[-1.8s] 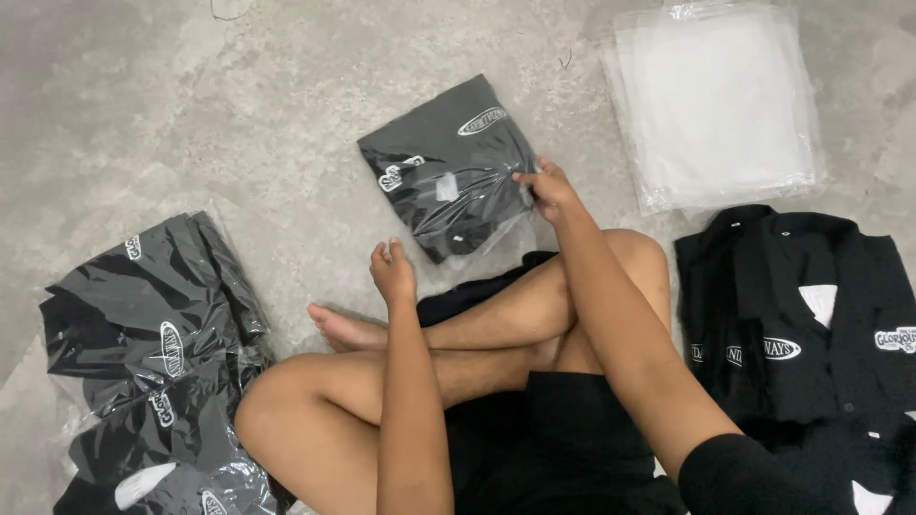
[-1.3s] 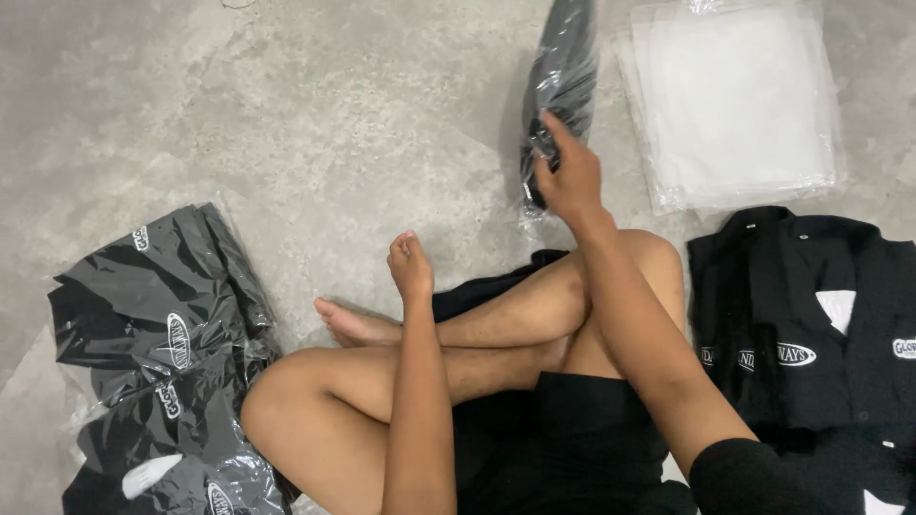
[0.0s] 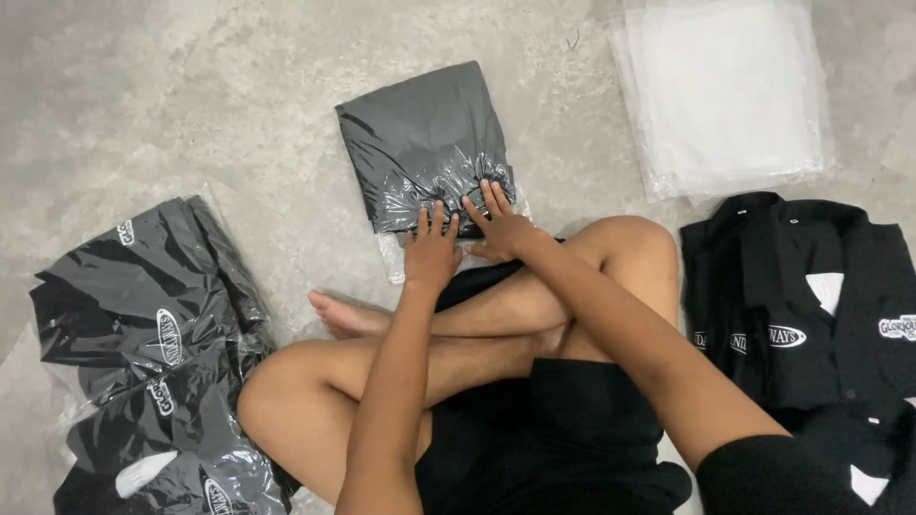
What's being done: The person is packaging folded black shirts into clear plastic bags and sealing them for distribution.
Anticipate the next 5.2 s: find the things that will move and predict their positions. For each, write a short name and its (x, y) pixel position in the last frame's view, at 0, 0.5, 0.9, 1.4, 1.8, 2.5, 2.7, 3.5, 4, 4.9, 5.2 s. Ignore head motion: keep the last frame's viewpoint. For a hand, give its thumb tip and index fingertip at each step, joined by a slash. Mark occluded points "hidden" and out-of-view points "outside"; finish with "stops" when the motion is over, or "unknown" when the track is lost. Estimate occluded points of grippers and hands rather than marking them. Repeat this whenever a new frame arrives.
left hand: (461, 250)/(456, 218) (467, 242)/(469, 223) (465, 249)/(471, 227) (471, 256)/(470, 224) (472, 260)/(469, 230) (466, 248)/(465, 241) (466, 240)/(464, 241) (468, 226)/(466, 232) (470, 230)/(463, 226) (465, 228)/(456, 232) (444, 244)/(442, 245)
right hand: (466, 250)/(466, 201) (508, 244)/(501, 234) (484, 256)/(483, 242) (487, 253)/(484, 240) (481, 252)/(478, 239) (484, 244)/(482, 233) (487, 248)/(482, 234) (502, 225)/(501, 222) (502, 220)/(506, 220) (483, 226)/(494, 214) (482, 227)/(493, 213)

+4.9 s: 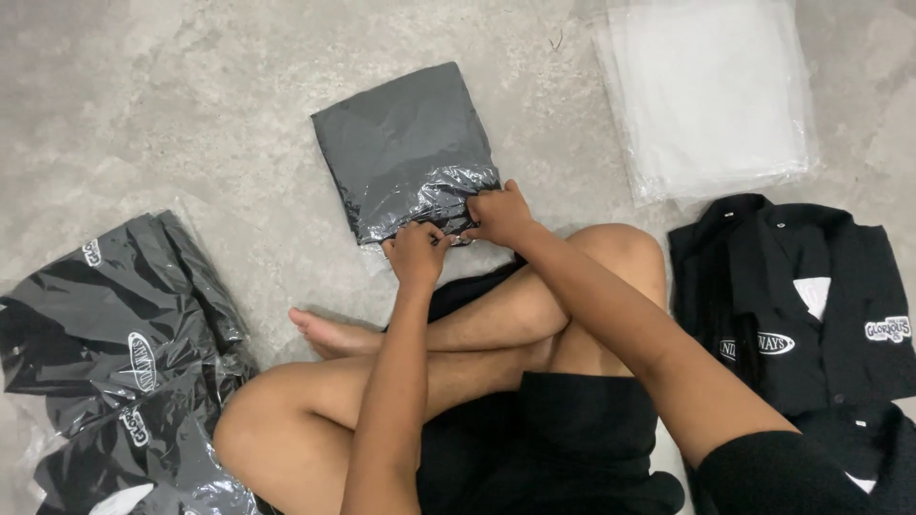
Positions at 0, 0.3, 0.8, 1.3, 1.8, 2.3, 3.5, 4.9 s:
left hand: (451, 237)/(442, 242) (429, 254)/(428, 255) (417, 252)/(418, 254) (398, 263)/(401, 261) (385, 259)/(382, 261) (388, 264)/(370, 258) (437, 266)/(437, 242) (470, 257)/(470, 226)
right hand: (469, 235)/(480, 221) (468, 236)/(479, 220) (469, 234)/(478, 221) (469, 235)/(480, 222) (468, 237)/(480, 223) (468, 238)/(480, 225) (477, 250)/(472, 243) (489, 219)/(492, 219)

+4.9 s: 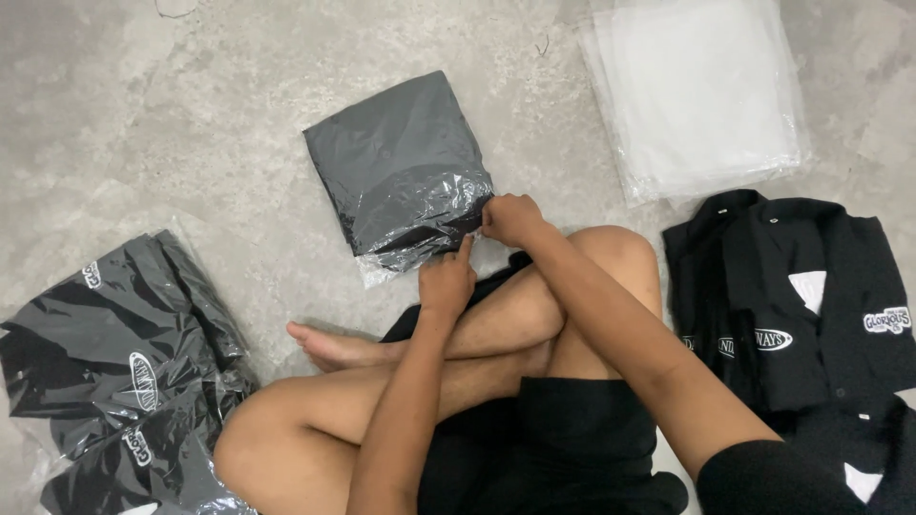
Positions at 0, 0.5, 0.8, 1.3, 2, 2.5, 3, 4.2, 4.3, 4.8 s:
left hand: (467, 268)/(466, 237) (469, 270)/(466, 235) (468, 270)/(466, 236) (469, 270)/(468, 237) (456, 256)/(456, 240) (452, 253)/(450, 237) (460, 257)/(456, 245) (448, 255)/(449, 249) (448, 253)/(449, 249) (444, 246)/(447, 243)
right hand: (484, 230)/(487, 229) (494, 225)/(498, 228) (490, 226)/(495, 224) (488, 226)/(495, 221) (474, 188)/(490, 153) (477, 189)/(485, 195) (472, 234)/(470, 223) (466, 248)/(466, 246) stops

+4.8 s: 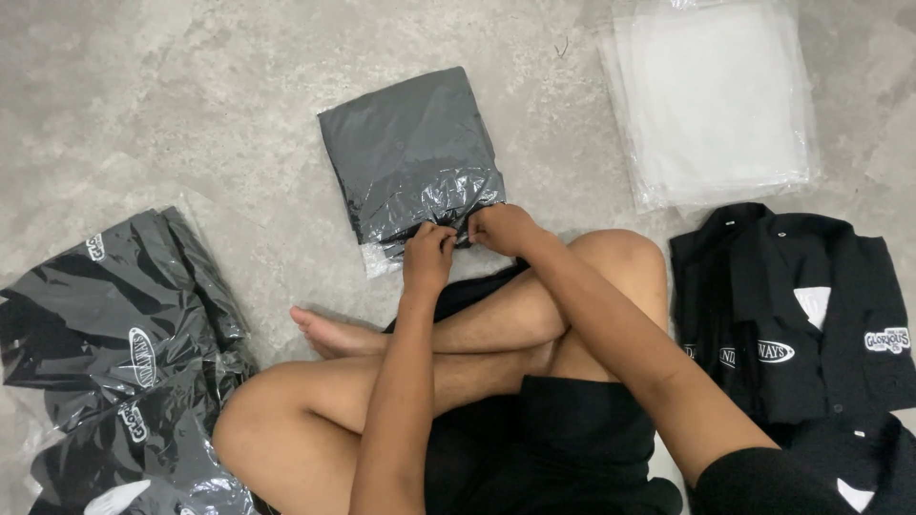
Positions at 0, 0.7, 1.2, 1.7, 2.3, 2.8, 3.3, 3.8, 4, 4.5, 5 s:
folded black shirt in clear plastic bag: (411, 162) (410, 163) (410, 160) (406, 156) (430, 180) (419, 182) (430, 210) (433, 193) (429, 201) (430, 197) (411, 192)
left hand: (452, 239)/(454, 236) (460, 238)/(457, 235) (459, 246)/(458, 245) (462, 235)/(458, 234) (445, 208)/(456, 214) (354, 201)/(370, 190) (342, 225)/(349, 229) (357, 197)/(355, 202) (341, 217)/(323, 219) (335, 235)/(325, 251) (363, 234)/(343, 244)
right hand: (473, 240)/(475, 239) (471, 237)/(480, 233) (470, 230)/(474, 229) (498, 185)/(504, 169) (524, 174)/(521, 175) (482, 182)/(483, 156) (478, 191)/(499, 182) (487, 173)/(498, 170) (474, 190)/(499, 185) (498, 183)/(505, 184) (462, 237)/(466, 247)

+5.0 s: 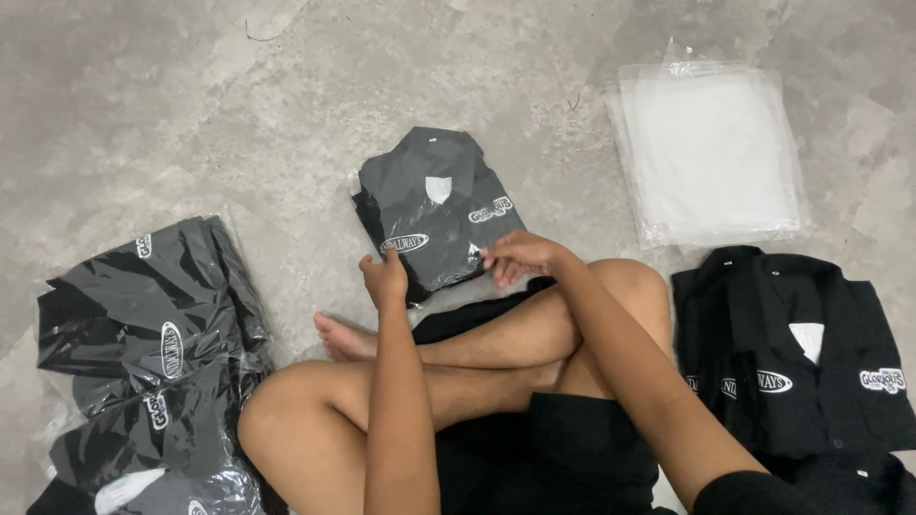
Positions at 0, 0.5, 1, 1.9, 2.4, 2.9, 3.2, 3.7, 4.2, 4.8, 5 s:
folded black shirt in clear plastic bag: (437, 215) (449, 242) (449, 220) (448, 232) (432, 233) (403, 249) (382, 240) (8, 329) (25, 359) (5, 355) (30, 344)
left hand: (389, 250)/(368, 260) (392, 247)/(372, 253) (382, 186)/(373, 196) (414, 206)/(380, 202) (406, 202)/(380, 206) (395, 212)/(385, 213) (349, 202)/(344, 203) outside/(0, 372) (66, 389)/(38, 404) (87, 364)/(33, 372) (108, 359)/(54, 364)
right hand: (481, 256)/(484, 267) (503, 233)/(515, 233) (464, 170)/(469, 153) (450, 204)/(456, 171) (463, 190)/(480, 182) (485, 240)/(508, 228) (474, 254)/(483, 235) (167, 187)/(179, 166) (152, 352)/(156, 300) (133, 379)/(142, 315) (148, 374)/(152, 313)

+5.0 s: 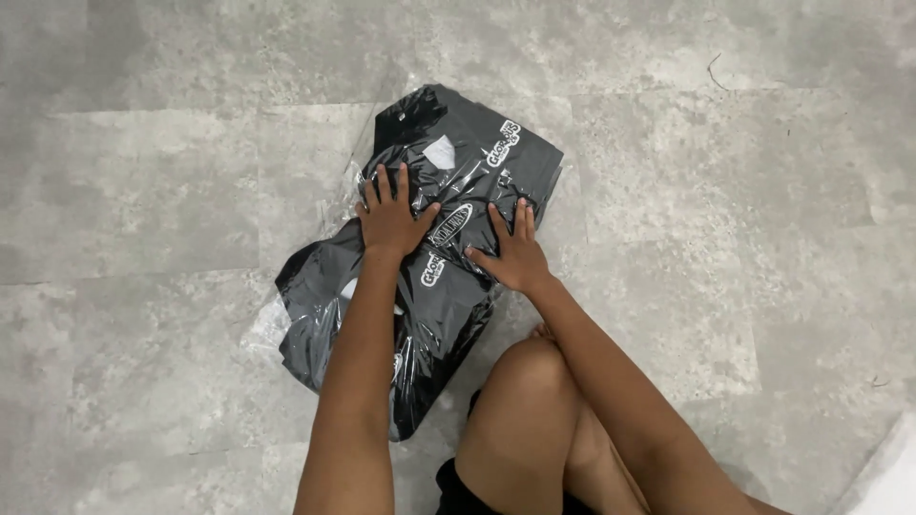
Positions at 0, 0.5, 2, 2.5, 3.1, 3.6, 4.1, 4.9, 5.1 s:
folded black shirt in clear plastic bag: (462, 176) (471, 158) stops
folded black shirt with white logos: outside outside outside outside outside outside outside (652, 310) (656, 315)
left hand: (439, 205)/(402, 167) (448, 272)/(432, 243) outside outside outside outside outside (634, 271)/(616, 259) (638, 279)/(620, 270)
right hand: (462, 253)/(491, 207) (644, 355)/(667, 331) outside outside outside outside outside (712, 362)/(723, 359) (719, 363)/(731, 361)

